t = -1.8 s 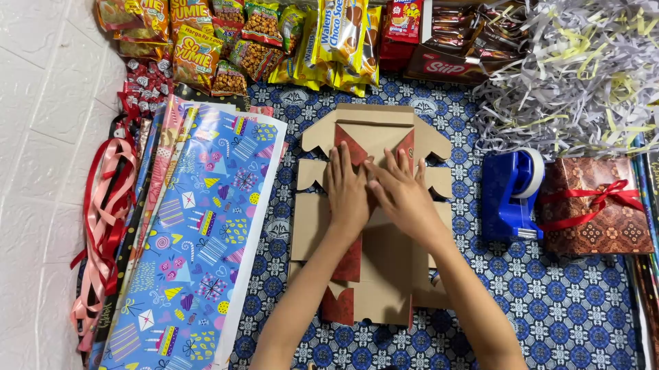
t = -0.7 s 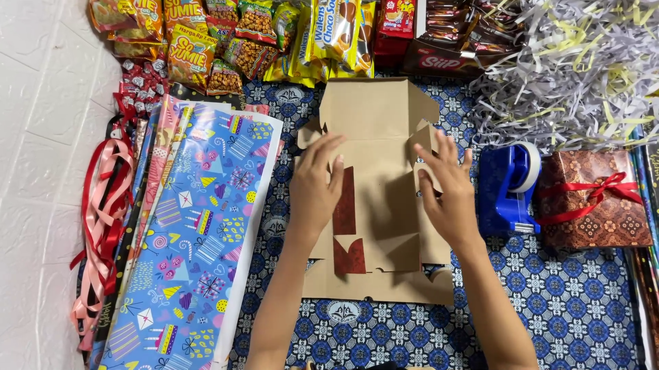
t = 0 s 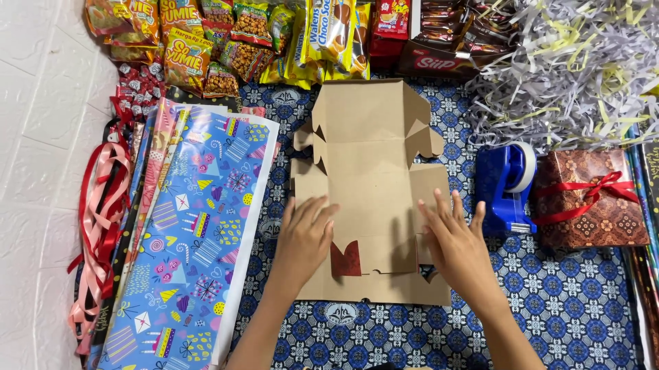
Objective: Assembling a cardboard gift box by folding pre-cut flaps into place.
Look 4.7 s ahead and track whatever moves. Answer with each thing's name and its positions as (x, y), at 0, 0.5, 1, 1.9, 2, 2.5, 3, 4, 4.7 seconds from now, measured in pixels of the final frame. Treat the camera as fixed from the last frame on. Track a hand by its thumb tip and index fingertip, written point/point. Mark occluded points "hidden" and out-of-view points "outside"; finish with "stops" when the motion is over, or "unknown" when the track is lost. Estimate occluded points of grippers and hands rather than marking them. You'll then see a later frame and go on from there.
brown cardboard gift box blank with red print: (367, 185) (364, 186) (363, 186) (366, 197) (365, 197) (363, 190) (363, 191) (364, 193) (368, 214)
left hand: (333, 224)/(338, 209) (333, 272)/(344, 264) (296, 277)/(309, 262) (338, 243)/(353, 225) (345, 233)/(357, 219) (347, 195)/(337, 166) (339, 170)/(322, 142) (343, 182)/(341, 164) (354, 234)/(356, 232)
right hand: (428, 230)/(418, 206) (410, 278)/(399, 256) (402, 280)/(402, 248) (390, 232)/(377, 214) (383, 224)/(375, 208) (380, 201)/(398, 172) (386, 174)/(400, 147) (374, 254)/(370, 217) (387, 241)/(389, 236)

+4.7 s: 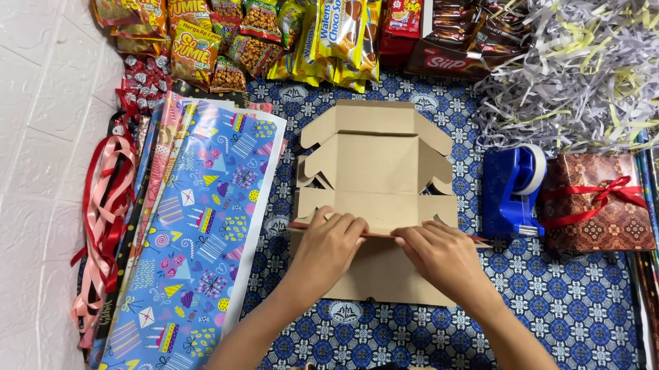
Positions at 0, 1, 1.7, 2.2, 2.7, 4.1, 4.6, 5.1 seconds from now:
brown cardboard gift box blank with red print: (377, 214) (375, 200) stops
left hand: (362, 233)/(364, 231) (369, 192)/(367, 166) (367, 193)/(345, 161) (370, 193)/(373, 170) (370, 161)/(368, 130) (363, 156)/(354, 133) (374, 158)/(369, 136) (375, 157)/(371, 136)
right hand: (397, 241)/(398, 236) (382, 183)/(378, 159) (393, 194)/(408, 163) (378, 201)/(380, 171) (379, 168)/(383, 135) (392, 156)/(396, 131) (379, 158)/(376, 135) (377, 160)/(376, 135)

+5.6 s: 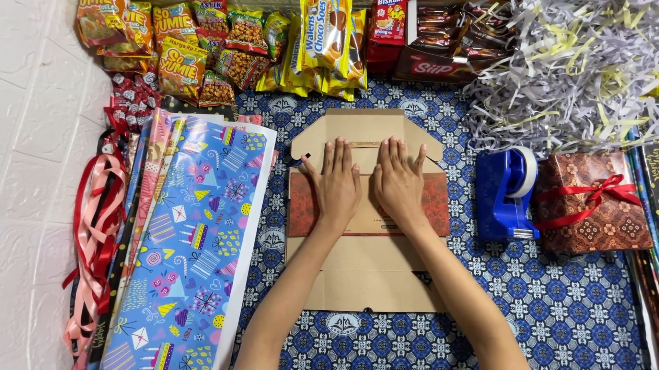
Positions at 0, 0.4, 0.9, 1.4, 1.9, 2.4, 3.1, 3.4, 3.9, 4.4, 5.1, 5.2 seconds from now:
left hand: (357, 164)/(348, 143) (363, 165)/(359, 144) (367, 167)/(362, 146) (369, 180)/(368, 176) (378, 189)/(371, 182) (378, 252)/(376, 244) (393, 290)/(375, 272) (382, 234)/(375, 233) (353, 195)/(360, 186) (357, 197)/(359, 172) (367, 197)/(354, 171) (370, 199)/(362, 172)
right hand: (378, 164)/(382, 140) (371, 165)/(371, 143) (368, 167)/(364, 144) (385, 153)/(370, 139) (377, 152)/(373, 148) (384, 149)/(377, 148) (370, 233)/(344, 212) (367, 238)/(353, 217) (370, 236)/(358, 213) (364, 204)/(361, 178) (386, 194)/(393, 167) (384, 199)/(383, 169)

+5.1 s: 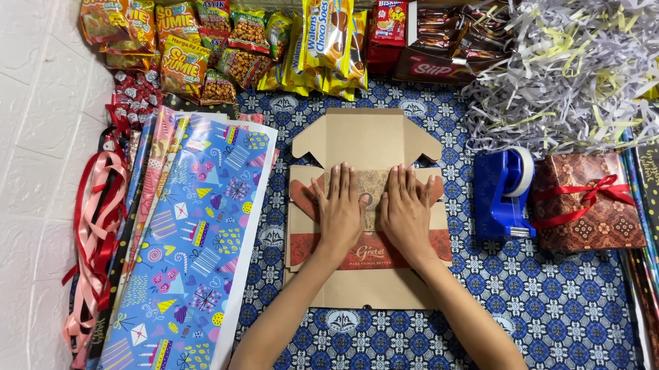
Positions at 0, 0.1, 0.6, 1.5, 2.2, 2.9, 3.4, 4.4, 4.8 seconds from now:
left hand: (366, 195)/(354, 170) (369, 197)/(361, 170) (362, 192)/(348, 167) (351, 192)/(341, 167) (363, 195)/(359, 170) (362, 197)/(362, 171) (363, 197)/(349, 168) (361, 198)/(363, 171) (359, 197)/(354, 169)
right hand: (385, 192)/(392, 166) (383, 197)/(383, 167) (381, 194)/(382, 166) (389, 192)/(389, 166) (375, 195)/(371, 171) (367, 198)/(366, 172) (377, 193)/(380, 168) (373, 195)/(370, 171) (375, 194)/(376, 169)

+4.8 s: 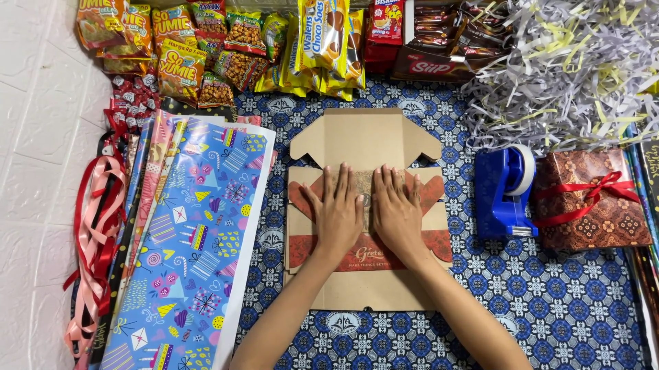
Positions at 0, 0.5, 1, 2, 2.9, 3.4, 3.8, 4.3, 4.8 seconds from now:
brown cardboard gift box blank with red print: (367, 213) (367, 213) (365, 213) (364, 213) (360, 211) (365, 208) (363, 210) (356, 209) (369, 180)
left hand: (359, 198)/(353, 170) (352, 194)/(342, 168) (360, 197)/(359, 172) (350, 193)/(344, 170) (367, 283)/(376, 268) (353, 288)/(366, 282) (316, 263)/(307, 243) (310, 285)/(296, 266) (324, 273)/(289, 234)
right hand: (375, 195)/(374, 169) (381, 192)/(387, 167) (378, 193)/(378, 168) (369, 197)/(375, 169) (392, 161)/(391, 133) (382, 246)/(380, 239) (385, 310)/(380, 309) (415, 306)/(388, 324) (437, 287)/(451, 241)

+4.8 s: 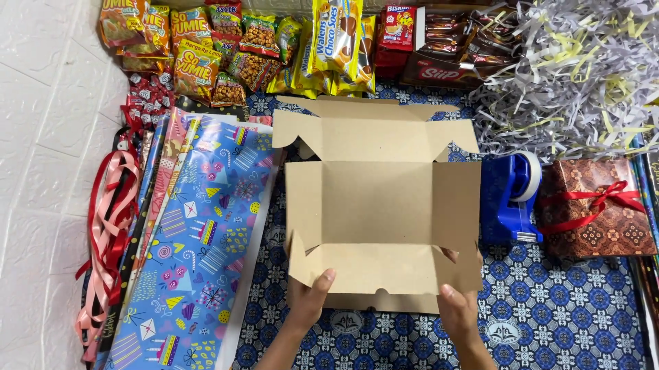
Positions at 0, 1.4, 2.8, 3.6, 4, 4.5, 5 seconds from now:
brown cardboard gift box blank with red print: (378, 181) (369, 188) stops
left hand: (332, 270)/(298, 232) (388, 267)/(383, 222) (383, 253)/(381, 220) (382, 254)/(380, 220) (383, 253)/(379, 220) (374, 262)/(365, 223) (341, 249)/(343, 217)
right hand: (443, 287)/(457, 243) (395, 263)/(389, 228) (392, 211)/(396, 182) (388, 217)/(397, 189) (380, 290)/(395, 253) (341, 264)/(348, 228) (326, 210)/(327, 187)

